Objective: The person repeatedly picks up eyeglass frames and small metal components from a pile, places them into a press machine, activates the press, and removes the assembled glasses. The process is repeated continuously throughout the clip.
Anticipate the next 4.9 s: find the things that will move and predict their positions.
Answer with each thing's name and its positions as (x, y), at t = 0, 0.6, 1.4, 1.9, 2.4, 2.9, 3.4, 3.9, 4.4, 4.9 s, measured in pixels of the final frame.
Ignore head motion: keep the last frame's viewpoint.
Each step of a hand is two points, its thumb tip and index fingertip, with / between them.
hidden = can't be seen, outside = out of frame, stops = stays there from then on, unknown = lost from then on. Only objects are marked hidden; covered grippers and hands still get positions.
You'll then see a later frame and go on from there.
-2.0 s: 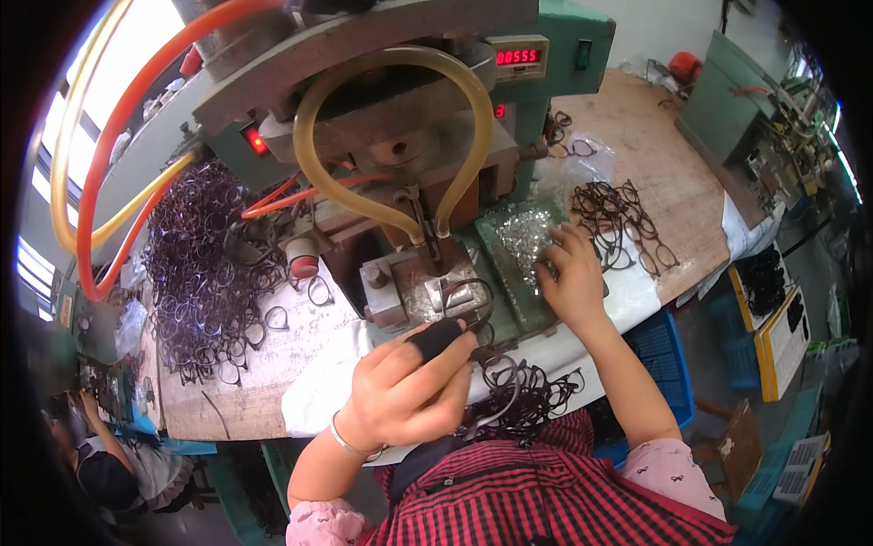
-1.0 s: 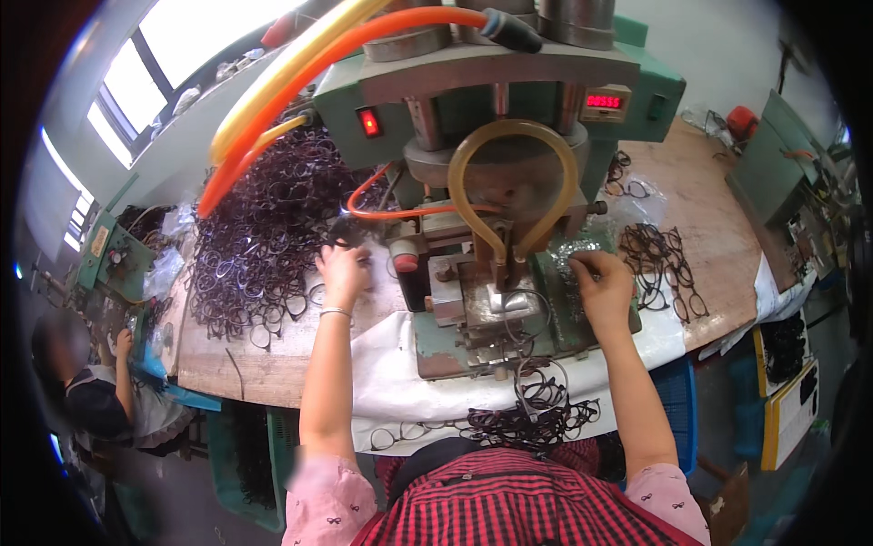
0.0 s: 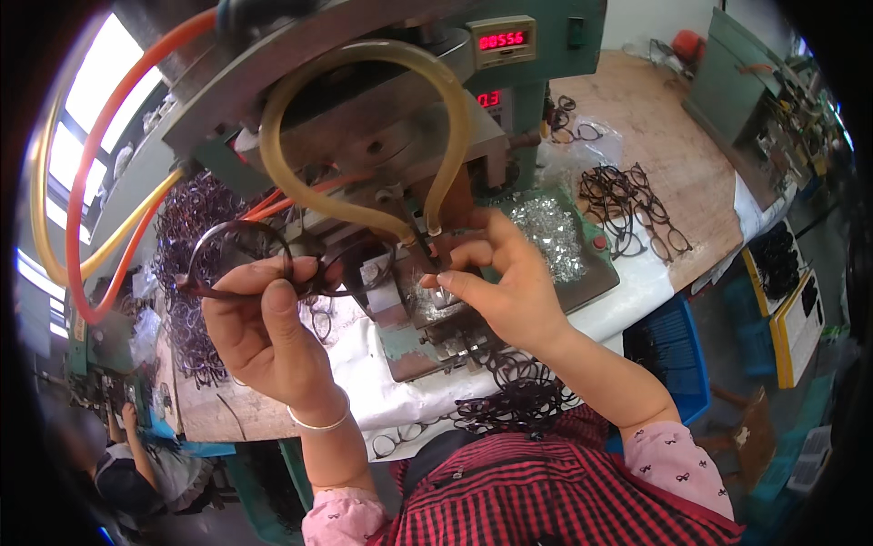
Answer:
dark eyeglass frame: (286, 265) (482, 339) (485, 338) (485, 338) (485, 338) hidden hidden hidden hidden hidden
dark eyeglass frame: hidden hidden hidden (273, 324) (290, 343) (309, 335) (276, 279) (385, 413) (487, 331) (495, 336)
left hand: (273, 289)/(259, 272) (481, 356)/(490, 358) (252, 307)/(250, 299) (249, 313)/(249, 307) (250, 344)/(236, 348) (306, 360)/(292, 367) (280, 288)/(257, 295) (424, 434)/(434, 450) (484, 350)/(485, 354) (422, 381)/(418, 371)
right hand: (448, 278)/(448, 227) (558, 250)/(563, 239) (552, 245)/(551, 235) (557, 274)/(556, 263) (450, 280)/(456, 212) (473, 297)/(475, 226) (444, 284)/(449, 270) (578, 282)/(583, 272) (563, 236)/(562, 231) (578, 260)/(577, 248)

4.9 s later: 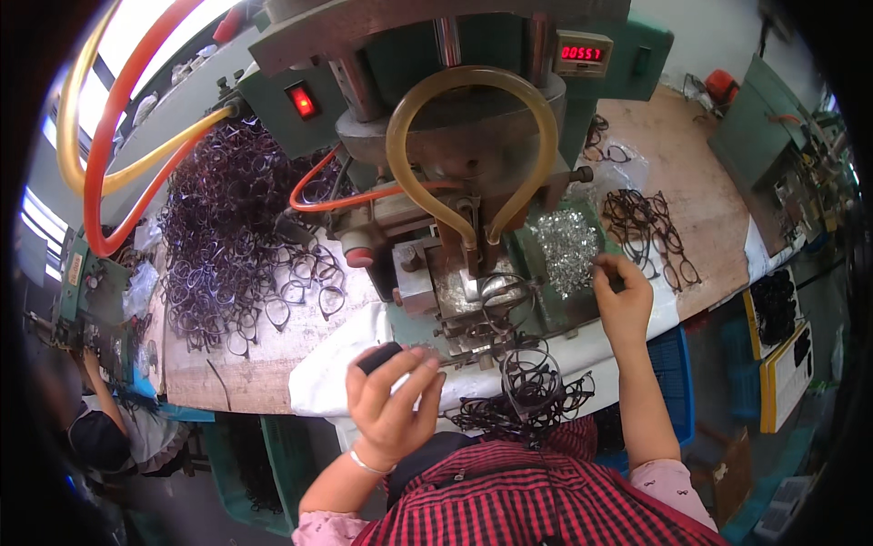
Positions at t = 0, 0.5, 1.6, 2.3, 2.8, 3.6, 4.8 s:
dark eyeglass frame: hidden hidden (340, 229) (478, 346) (504, 326) (526, 331) hidden
dark eyeglass frame: hidden hidden hidden hidden hidden (306, 278) (507, 350)
left hand: (434, 374)/(435, 363) (509, 329)/(508, 318) (361, 254)/(309, 232) (463, 371)/(457, 369) (496, 355)/(507, 357) (318, 277)/(306, 278) (478, 361)/(478, 365)
right hand: (597, 275)/(597, 264) (607, 284)/(607, 272) (485, 272)/(502, 221) (548, 272)/(551, 246) (555, 268)/(558, 256) (566, 251)/(565, 242) (573, 268)/(579, 253)

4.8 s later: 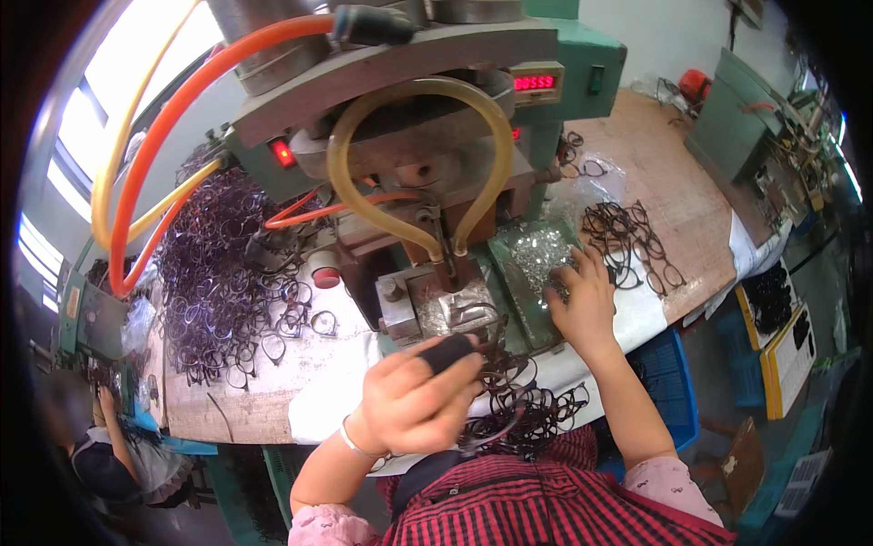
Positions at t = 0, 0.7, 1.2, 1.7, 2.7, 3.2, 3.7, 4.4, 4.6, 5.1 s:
dark eyeglass frame: hidden hidden hidden (278, 311) (287, 255) (489, 353) (500, 352) (498, 362) (496, 355) (484, 356)
left hand: (461, 381)/(460, 384) (467, 395)/(451, 381) (270, 316)/(281, 297) (253, 312)/(254, 307) (296, 285)/(273, 277) (482, 375)/(486, 377) (487, 369)/(493, 370) (465, 353)/(454, 341) (481, 358)/(476, 341) (476, 352)/(480, 339)
right hand: (551, 285)/(555, 271) (561, 266)/(561, 258) (561, 279)/(561, 271) (475, 290)/(475, 250) (461, 297)/(469, 251) (568, 301)/(574, 290) (557, 269)/(558, 263) (571, 298)/(570, 290) (555, 298)/(552, 289) (471, 282)/(472, 236)

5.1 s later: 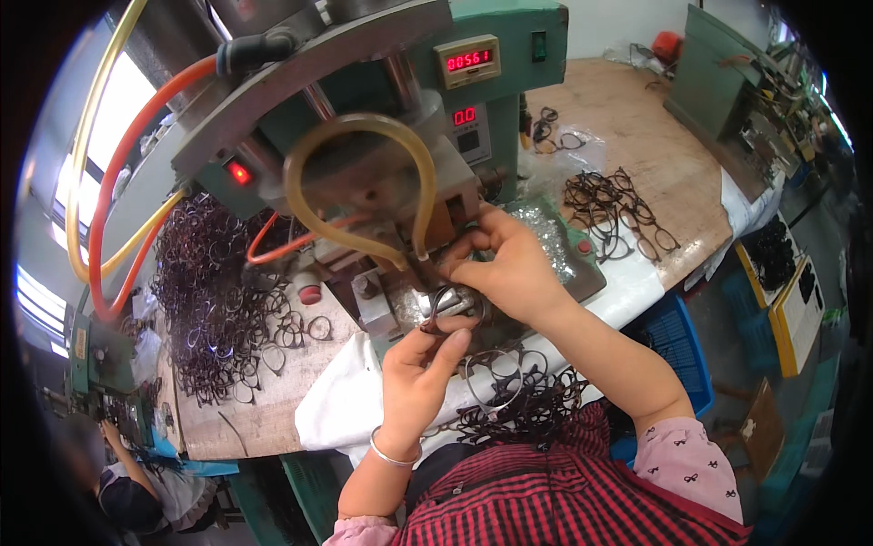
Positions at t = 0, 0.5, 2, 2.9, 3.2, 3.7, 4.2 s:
dark eyeglass frame: hidden (309, 286) (478, 343) (478, 343) hidden hidden hidden
dark eyeglass frame: hidden hidden hidden (301, 340) (265, 277) (473, 344) (469, 345)
left hand: (461, 338)/(465, 325) (287, 299)/(307, 288) (240, 291)/(236, 290) (276, 338)/(275, 330) (252, 298)/(242, 286) (456, 359)/(471, 364) (431, 371)/(439, 370)
right hand: (447, 268)/(445, 221) (432, 284)/(434, 240) (533, 246)/(525, 237) (454, 274)/(460, 231) (425, 290)/(436, 226) (547, 259)/(550, 249) (505, 238)/(506, 235)

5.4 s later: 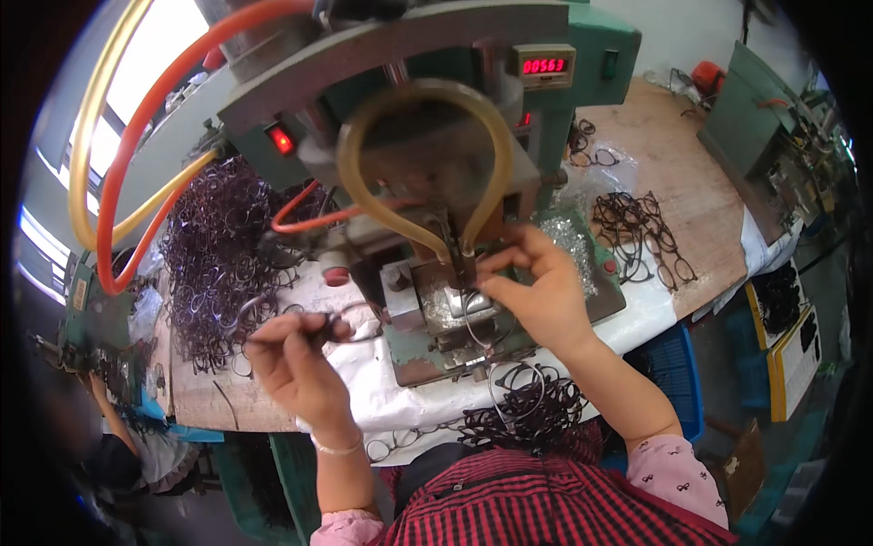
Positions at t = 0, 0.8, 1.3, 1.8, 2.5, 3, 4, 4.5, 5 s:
dark eyeglass frame: (308, 319) (492, 346) (501, 354) (501, 354) (501, 354) hidden hidden hidden hidden
dark eyeglass frame: hidden hidden hidden (275, 317) (303, 309) (320, 380) (406, 382) (296, 314) (411, 445)
left hand: (292, 332)/(295, 321) (492, 366)/(494, 372) (369, 375)/(365, 368) (278, 316)/(273, 318) (289, 311)/(292, 303) (289, 356)/(274, 306) (417, 377)/(411, 386) (218, 349)/(286, 295) (331, 388)/(415, 409)
right hand: (481, 283)/(485, 236) (562, 270)/(567, 266) (570, 253)/(569, 244) (583, 279)/(583, 271) (468, 283)/(474, 228) (466, 287)/(473, 224) (568, 260)/(565, 247) (461, 289)/(477, 252) (516, 305)/(514, 261)

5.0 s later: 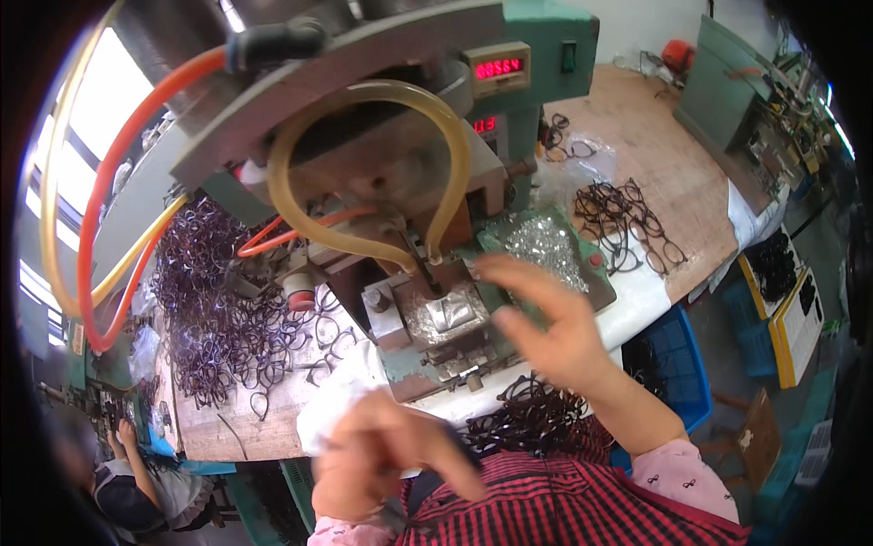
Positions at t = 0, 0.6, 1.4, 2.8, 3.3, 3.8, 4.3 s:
dark eyeglass frame: (416, 457) (530, 374) (520, 351) hidden hidden hidden hidden
dark eyeglass frame: hidden hidden hidden (294, 304) (487, 360) stops
left hand: (326, 414)/(411, 427) (492, 308)/(528, 352) (306, 342)/(303, 338) (276, 317)/(279, 311) (492, 374)/(496, 375) (445, 394)/(442, 383) (326, 304)/(314, 301)
right hand: (509, 311)/(503, 268) (564, 249)/(565, 242) (584, 287)/(583, 276) (456, 302)/(466, 248) (562, 264)/(568, 256) (581, 258)/(578, 250) (574, 288)/(574, 280)

